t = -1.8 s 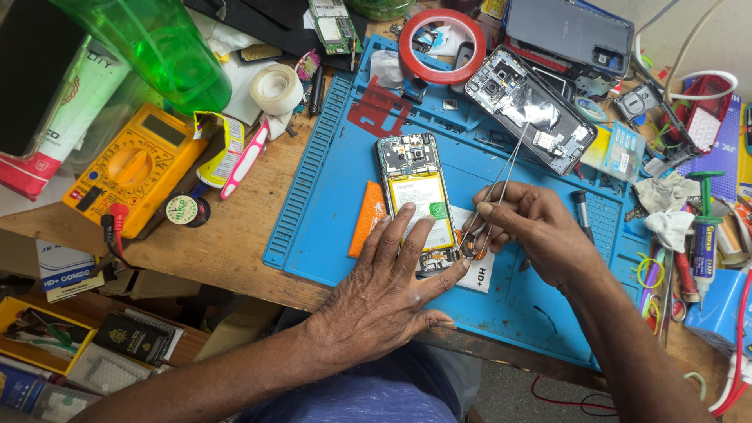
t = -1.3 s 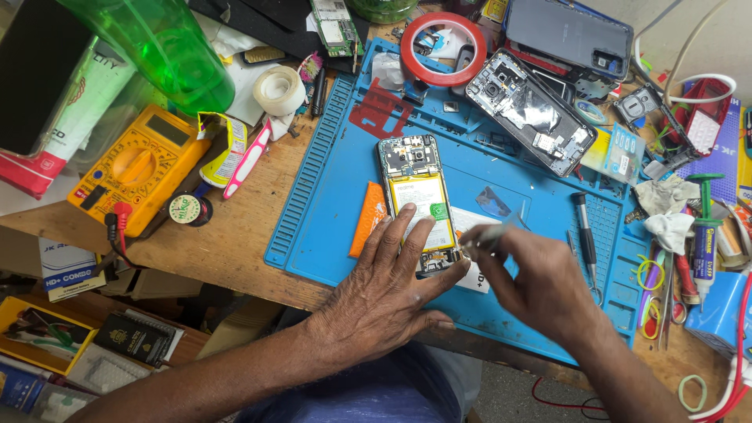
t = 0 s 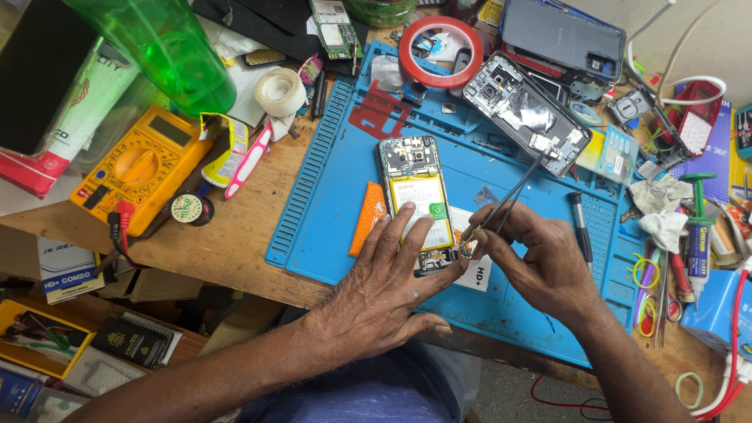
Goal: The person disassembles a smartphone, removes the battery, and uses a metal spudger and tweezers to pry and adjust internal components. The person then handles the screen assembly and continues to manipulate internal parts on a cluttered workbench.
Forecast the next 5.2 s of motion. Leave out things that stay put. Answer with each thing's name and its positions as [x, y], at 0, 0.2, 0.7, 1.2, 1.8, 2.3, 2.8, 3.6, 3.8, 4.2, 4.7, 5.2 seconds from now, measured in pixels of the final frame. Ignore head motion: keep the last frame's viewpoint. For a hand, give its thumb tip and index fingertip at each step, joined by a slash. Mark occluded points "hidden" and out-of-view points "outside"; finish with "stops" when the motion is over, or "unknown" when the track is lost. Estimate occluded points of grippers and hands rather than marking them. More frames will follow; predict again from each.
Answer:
metal tweezers: [506, 201] [507, 206] [510, 207] [514, 205] [532, 214] [649, 279] [663, 296] [611, 280] [608, 277] [575, 257] [563, 263] [574, 268]
opened smartphone body with yellow-edged battery: [418, 206] [420, 206] [420, 205] [421, 204] [422, 204] [428, 208] [447, 229] [447, 229] [447, 229] [447, 229] [430, 237] [444, 190]
left hand: [448, 331]/[465, 265] [447, 331]/[464, 264] [447, 328]/[464, 264] [443, 329]/[463, 268] [448, 283]/[457, 264] [456, 279]/[450, 270] [464, 238]/[464, 228] [455, 124]/[449, 121] [456, 126]/[447, 120] [388, 254]/[478, 211] [389, 261]/[447, 217] [422, 241]/[468, 173]
right hand: [481, 238]/[476, 217] [482, 241]/[478, 221] [493, 222]/[487, 214] [497, 224]/[487, 214] [498, 240]/[490, 225] [578, 277]/[576, 261] [578, 280]/[582, 260] [551, 286]/[604, 236] [549, 281]/[604, 235] [542, 285]/[572, 240] [533, 295]/[552, 263] [498, 290]/[512, 262]

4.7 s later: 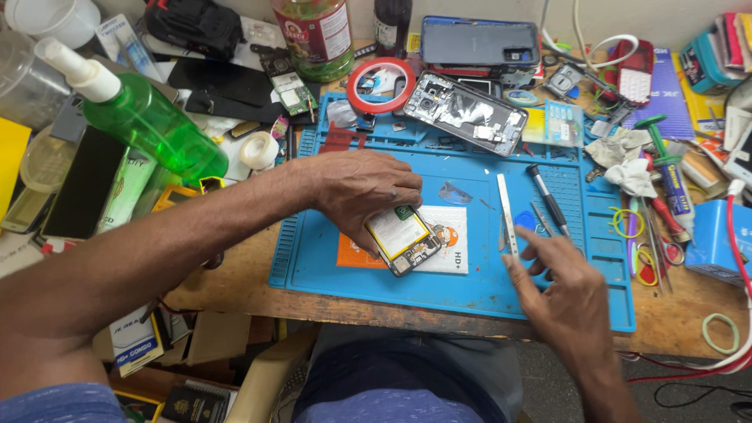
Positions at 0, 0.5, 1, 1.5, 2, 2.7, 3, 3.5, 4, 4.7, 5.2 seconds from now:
opened smartphone body with yellow-edged battery: [396, 228] [393, 187] [386, 178] [404, 241] [398, 227] stops
black screen assembly with orange flex circuit: hidden [399, 237] [400, 236] [540, 209] [475, 131] [434, 81] [438, 92] [449, 78] [433, 115] [431, 98] [438, 95]
left hand: [370, 257]/[409, 210] [379, 227]/[405, 168] [372, 228]/[391, 151] [389, 280]/[415, 215] [477, 188]/[485, 173] [432, 122]/[435, 111] [433, 127]/[438, 119] [437, 129]/[445, 107] [401, 76]/[410, 92] [413, 106]/[419, 107] [431, 125]/[436, 104]
right hand: [508, 262]/[517, 229] [471, 262]/[476, 235] [411, 274]/[438, 209] [523, 274]/[610, 225] [467, 211]/[551, 141] [490, 136]/[482, 127] [483, 149]/[478, 143] [471, 145]/[468, 135] [459, 178]/[458, 171] [484, 142]/[478, 124] [474, 162]/[470, 138]

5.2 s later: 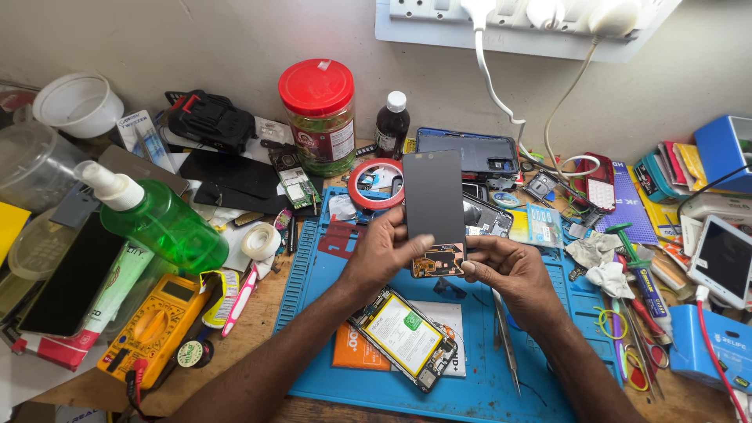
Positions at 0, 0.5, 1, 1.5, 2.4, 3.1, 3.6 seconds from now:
black screen assembly with orange flex circuit: [435, 213] [449, 221] [449, 223] [448, 222] [448, 222] [459, 215] [457, 210]
left hand: [429, 238]/[431, 217] [439, 258]/[445, 230] [437, 255]/[444, 234] [435, 255]/[441, 233] [422, 228]/[443, 236] [434, 249]/[438, 252] [434, 249]/[437, 248]
right hand: [468, 268]/[462, 244] [465, 265]/[461, 251] [468, 263]/[459, 251] [468, 263]/[460, 251] [468, 262]/[459, 250] [478, 254]/[469, 241] [480, 261]/[468, 234]

